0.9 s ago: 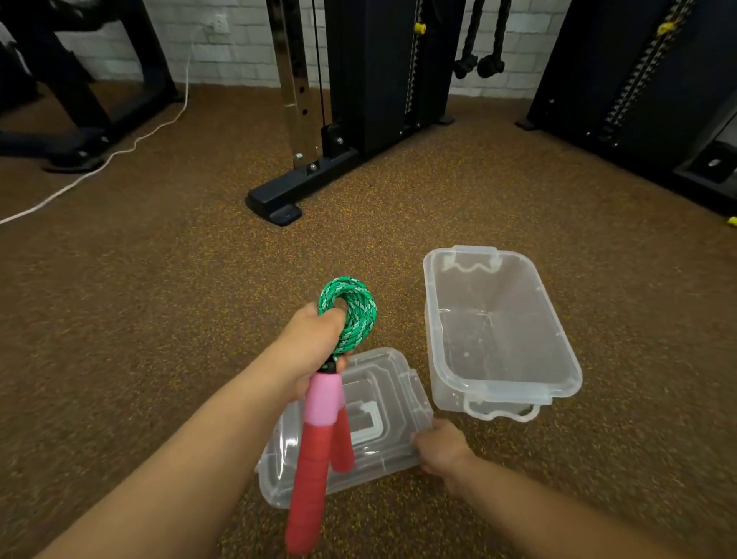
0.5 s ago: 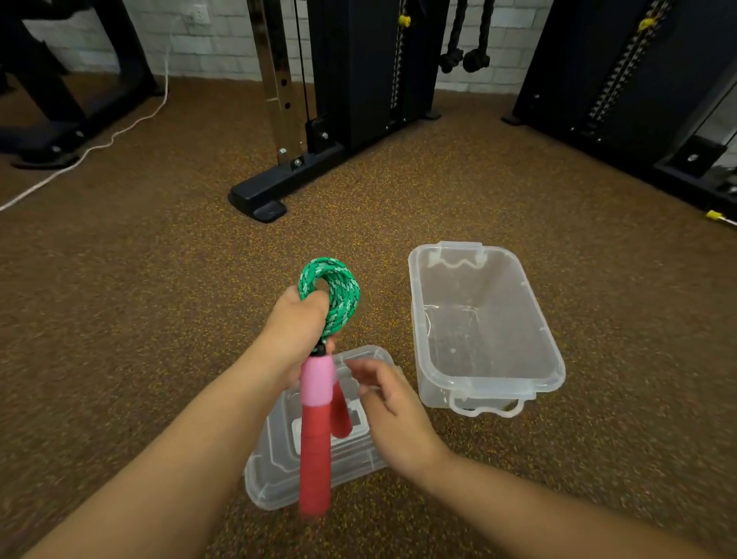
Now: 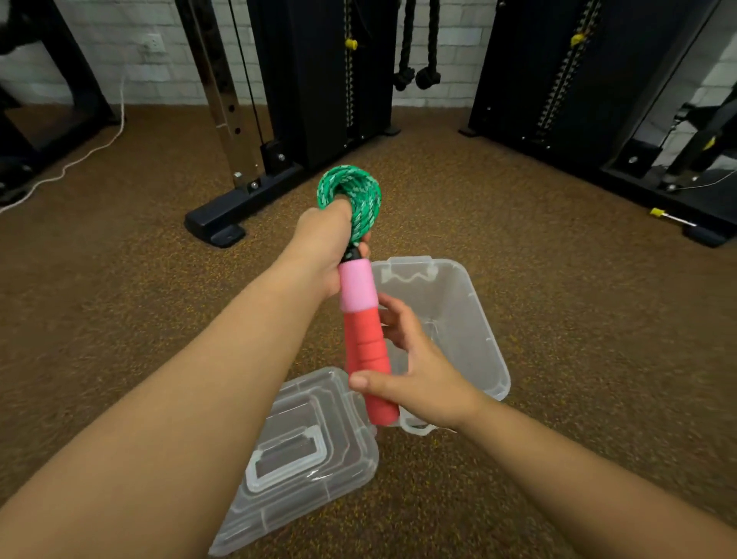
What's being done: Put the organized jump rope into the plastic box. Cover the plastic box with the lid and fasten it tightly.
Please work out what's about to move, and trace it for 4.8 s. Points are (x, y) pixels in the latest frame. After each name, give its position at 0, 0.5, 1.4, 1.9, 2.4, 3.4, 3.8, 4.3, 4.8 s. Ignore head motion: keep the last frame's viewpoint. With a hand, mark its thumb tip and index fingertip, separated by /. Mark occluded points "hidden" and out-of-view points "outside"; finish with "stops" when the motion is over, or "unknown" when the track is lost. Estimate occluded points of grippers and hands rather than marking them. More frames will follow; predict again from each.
green jump rope with red and pink handles: (358, 277) (429, 291) (420, 332) (423, 339) (422, 343) (414, 354) stops
clear plastic lid with white handle: (290, 456) (290, 456) (290, 456) (290, 456) (290, 456) (288, 449) (294, 445) (285, 444) (281, 421)
left hand: (352, 205)/(360, 214) (422, 241)/(431, 242) (412, 305)/(409, 306) (421, 311)/(400, 315) (403, 324)/(403, 319) (248, 438)/(246, 399) (218, 480)/(189, 437) (219, 468)/(186, 466) (221, 391)/(197, 372)
right hand: (349, 379)/(369, 294) (417, 342)/(422, 326) (412, 359)/(433, 347) (412, 347)/(449, 324) (413, 344)/(426, 331) (302, 478)/(305, 427) (342, 472)/(364, 428) (328, 449)/(365, 416) (308, 361)/(308, 317)

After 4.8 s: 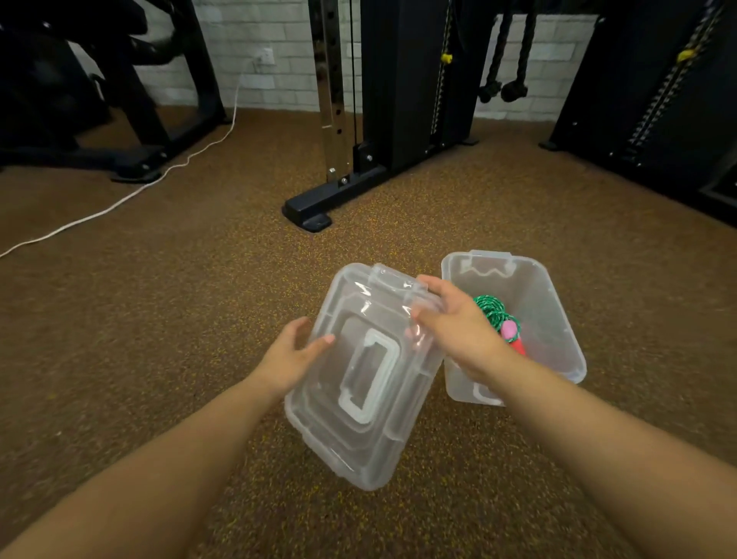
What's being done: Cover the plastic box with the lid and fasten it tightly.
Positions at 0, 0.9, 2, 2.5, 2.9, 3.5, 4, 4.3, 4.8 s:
clear plastic lid with white handle: (365, 375) (496, 312) (486, 330) (457, 359) (459, 357) stops
transparent plastic box: (511, 326) (511, 326) (495, 351) (464, 385) stops
left hand: (334, 331)/(310, 318) (457, 305)/(460, 287) (453, 324)/(444, 333) (418, 353)/(405, 365) (415, 347)/(394, 358) (498, 449)/(490, 362) (469, 473)/(493, 376) (474, 467)/(492, 374) (476, 464)/(492, 371)
right hand: (412, 313)/(413, 280) (564, 302)/(554, 289) (551, 322)/(541, 332) (524, 353)/(511, 362) (529, 345)/(529, 366) (517, 376)/(521, 405) (512, 399)/(543, 380) (536, 508)/(503, 380) (515, 451)/(491, 382)

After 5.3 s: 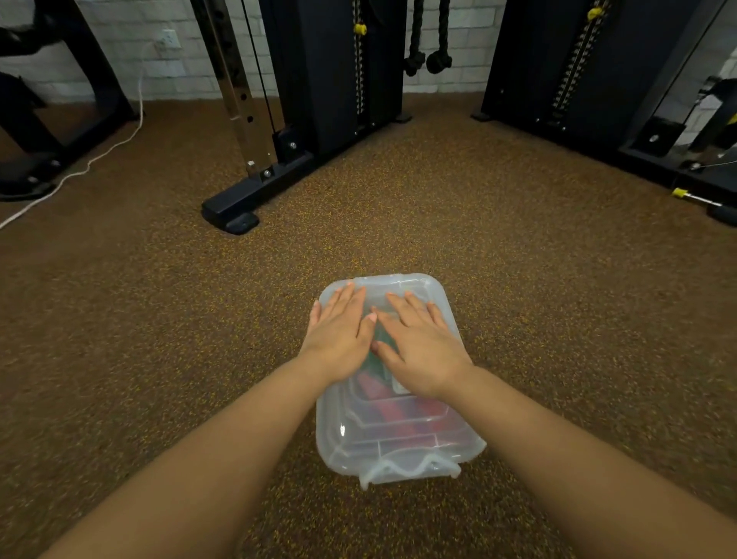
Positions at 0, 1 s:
left hand: (371, 313)/(363, 286) (381, 285)/(367, 275)

